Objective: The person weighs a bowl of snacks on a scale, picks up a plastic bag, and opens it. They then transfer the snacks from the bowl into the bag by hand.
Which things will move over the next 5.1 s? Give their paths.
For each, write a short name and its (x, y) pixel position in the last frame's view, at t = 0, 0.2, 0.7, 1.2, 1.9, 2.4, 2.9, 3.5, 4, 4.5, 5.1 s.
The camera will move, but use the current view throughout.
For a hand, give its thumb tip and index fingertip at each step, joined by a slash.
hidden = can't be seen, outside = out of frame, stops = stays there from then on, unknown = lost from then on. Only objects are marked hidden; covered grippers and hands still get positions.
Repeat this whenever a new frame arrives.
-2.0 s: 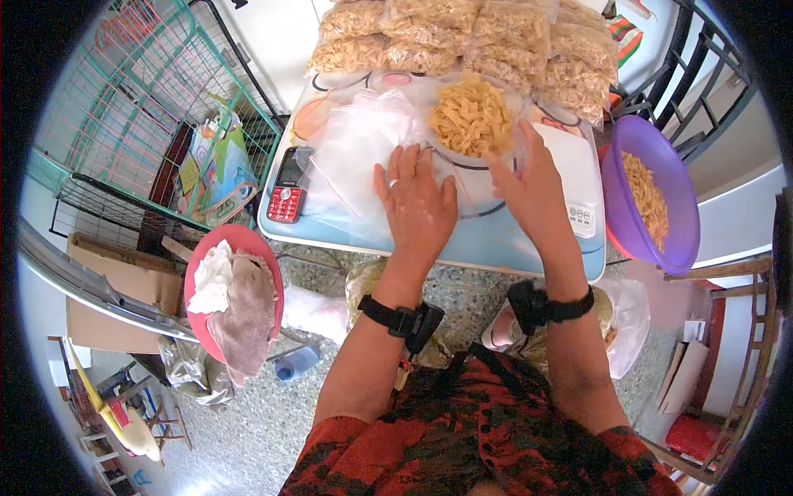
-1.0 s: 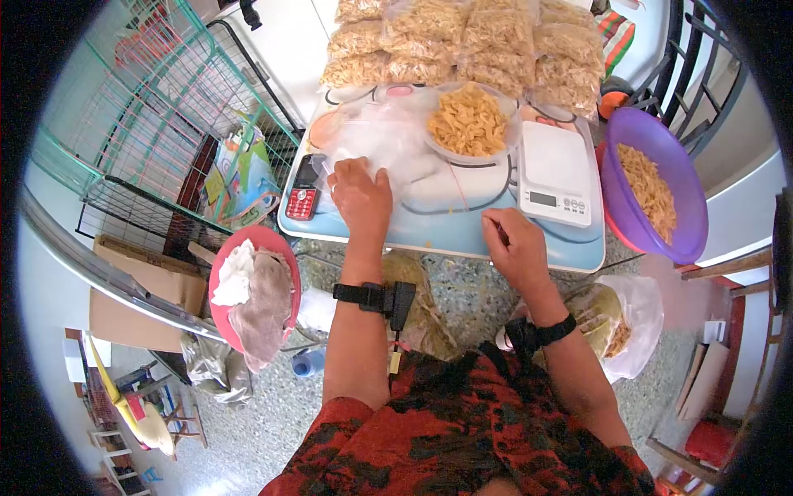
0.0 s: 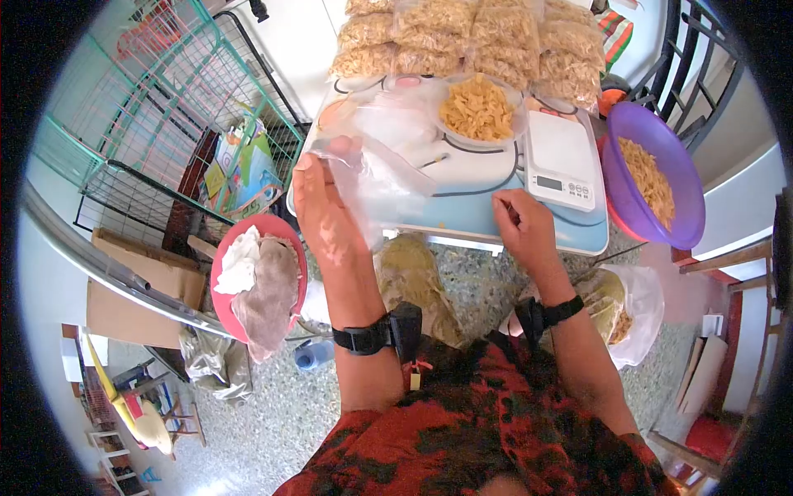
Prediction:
clear plastic zip bag: (375, 186) (395, 210) (450, 248) (504, 267) (506, 266) (516, 297) (520, 290) (516, 288) (511, 300) (506, 289) (513, 246)
left hand: (305, 155)/(326, 144) (322, 167)/(349, 150) (382, 191)/(402, 191) (461, 226)/(459, 218) (504, 254)/(504, 249) (526, 290)/(517, 275) (497, 264)/(502, 258) (511, 273)/(482, 277) (518, 287)/(490, 277) (506, 265)/(504, 263) (511, 235)/(495, 234)
right hand: (498, 206)/(500, 197) (512, 191)/(490, 198) (515, 231)/(501, 229) (541, 256)/(546, 251) (518, 302)/(531, 242) (534, 283)/(530, 271) (552, 269)/(549, 262) (550, 261)/(574, 222) (543, 271)/(557, 264) (543, 261)/(556, 247) (523, 243)/(522, 244)

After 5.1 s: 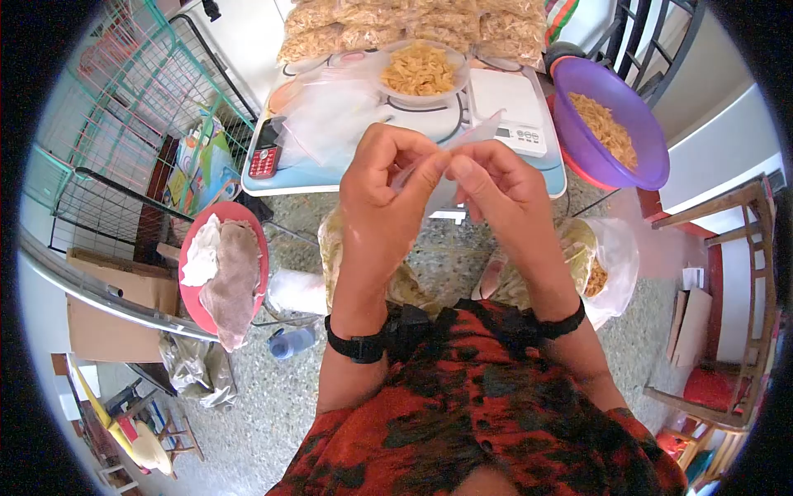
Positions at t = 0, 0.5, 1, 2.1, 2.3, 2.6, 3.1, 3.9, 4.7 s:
clear plastic zip bag: (449, 167) (463, 152) (452, 153) (454, 168) (459, 167) (464, 168) (461, 170) (432, 192) (452, 197)
left hand: (444, 156)/(428, 158) (438, 156)/(437, 154) (438, 149)/(444, 156) (427, 148)/(438, 167) (426, 148)/(434, 157) (457, 162)/(451, 156) (434, 157)/(432, 161) (399, 141)/(394, 135) (449, 161)/(444, 161)
right hand: (459, 164)/(460, 168) (476, 148)/(464, 165) (467, 157)/(462, 154) (452, 178)/(458, 174) (459, 173)/(460, 172) (466, 167)/(462, 164) (472, 164)/(474, 168) (484, 158)/(457, 151) (474, 165)/(476, 163)

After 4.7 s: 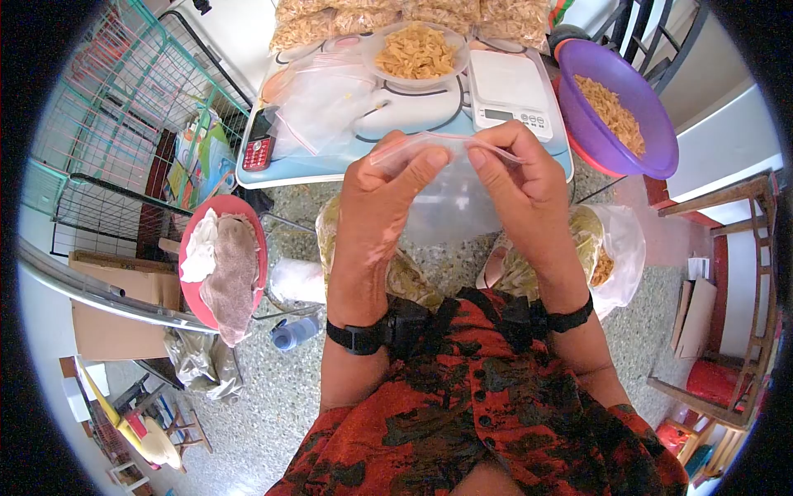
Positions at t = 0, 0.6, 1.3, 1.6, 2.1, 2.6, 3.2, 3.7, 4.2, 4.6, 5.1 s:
clear plastic zip bag: (451, 188) (452, 215) (454, 189) (457, 178) (453, 191) (454, 184) (461, 207) (463, 188) (461, 188) (450, 220) (448, 237)
left hand: (447, 150)/(442, 150) (459, 159)/(432, 173) (438, 154)/(437, 158) (445, 159)/(420, 178) (439, 154)/(433, 160) (445, 161)/(442, 165) (457, 168)/(418, 190) (440, 155)/(437, 159) (436, 158)/(419, 168) (444, 166)/(419, 176) (455, 184)/(429, 187)
right hand: (474, 154)/(477, 151) (475, 155)/(467, 174) (467, 162)/(466, 161) (473, 152)/(471, 159) (478, 156)/(477, 162) (479, 161)/(476, 151) (473, 156)/(461, 170) (478, 153)/(478, 156) (477, 154)/(482, 139) (517, 159)/(497, 135) (485, 184)/(460, 160)

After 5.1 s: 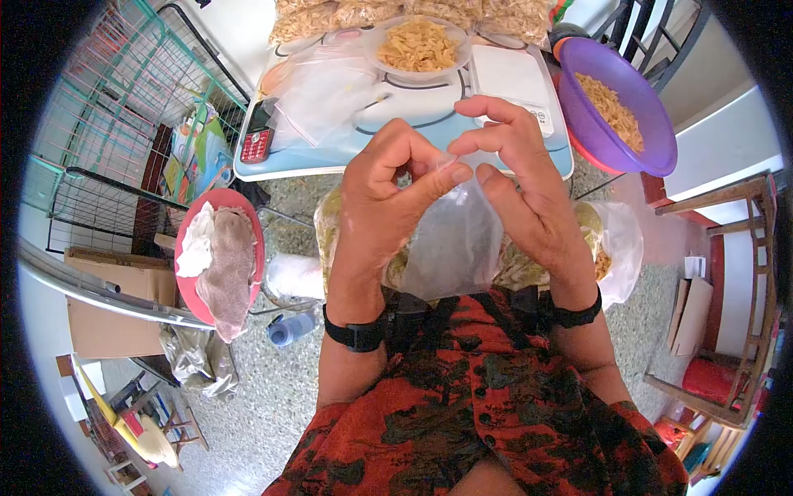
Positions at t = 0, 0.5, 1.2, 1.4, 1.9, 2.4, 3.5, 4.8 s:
clear plastic zip bag: (454, 228) (452, 248) (445, 231) (445, 237) (458, 210) (462, 171) (445, 152) (439, 148)
left hand: (460, 174)/(434, 177) (468, 174)/(445, 172) (464, 179)/(447, 174) (467, 177)/(447, 170) (470, 182)/(453, 170) (457, 165)/(451, 168) (406, 127)/(413, 133) (418, 133)/(409, 123)
right hand: (491, 175)/(467, 150) (471, 185)/(473, 163) (484, 175)/(473, 148) (478, 181)/(470, 155) (483, 170)/(489, 155) (479, 168)/(484, 157) (481, 173)/(489, 165) (451, 195)/(457, 187)

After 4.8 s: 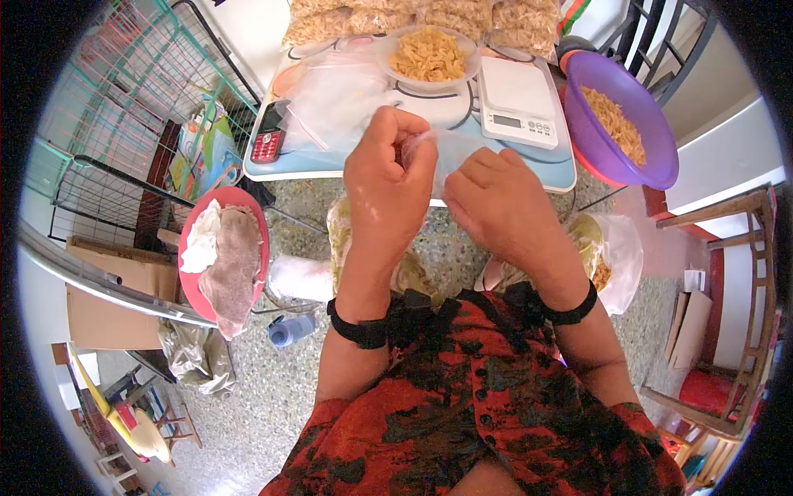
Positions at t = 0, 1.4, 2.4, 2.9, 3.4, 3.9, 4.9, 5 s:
clear plastic zip bag: (449, 156) (488, 179) (426, 149) (432, 122) (437, 154) (431, 135) (415, 138) (423, 136)
left hand: (429, 141)/(420, 131) (375, 117)/(372, 95) (359, 115)/(346, 123) (442, 138)/(429, 142) (411, 143)/(409, 151) (388, 133)/(392, 144) (400, 148)/(387, 143) (419, 150)/(406, 144)
right hand: (458, 201)/(464, 194) (469, 199)/(459, 130) (479, 170)/(465, 156) (453, 182)/(448, 150) (475, 155)/(472, 119) (469, 138)/(475, 114) (447, 139)/(460, 103) (442, 136)/(447, 107)

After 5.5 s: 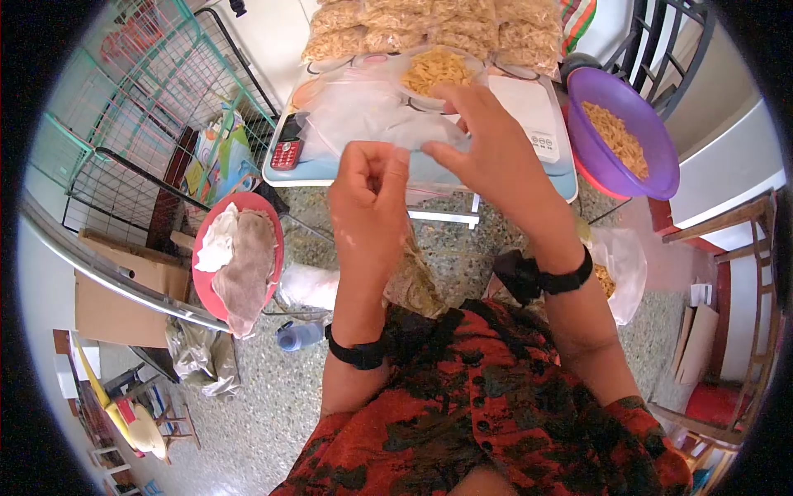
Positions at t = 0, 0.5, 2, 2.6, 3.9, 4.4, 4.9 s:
clear plastic zip bag: (419, 155) (395, 150) (344, 82) (327, 67) (373, 83) stops
handful of yellow snack strips: hidden hidden hidden hidden hidden (431, 65) (452, 41)
left hand: (402, 149)/(394, 160) (364, 125)/(361, 135) (323, 69)/(321, 68) (328, 61)/(321, 66) (355, 73)/(355, 74) stops
right hand: (443, 139)/(445, 105) (445, 191)/(435, 175) (458, 112)/(440, 89) (387, 113)/(369, 94) (438, 85)/(416, 58) (434, 71)/(428, 58) (460, 35)/(458, 32)

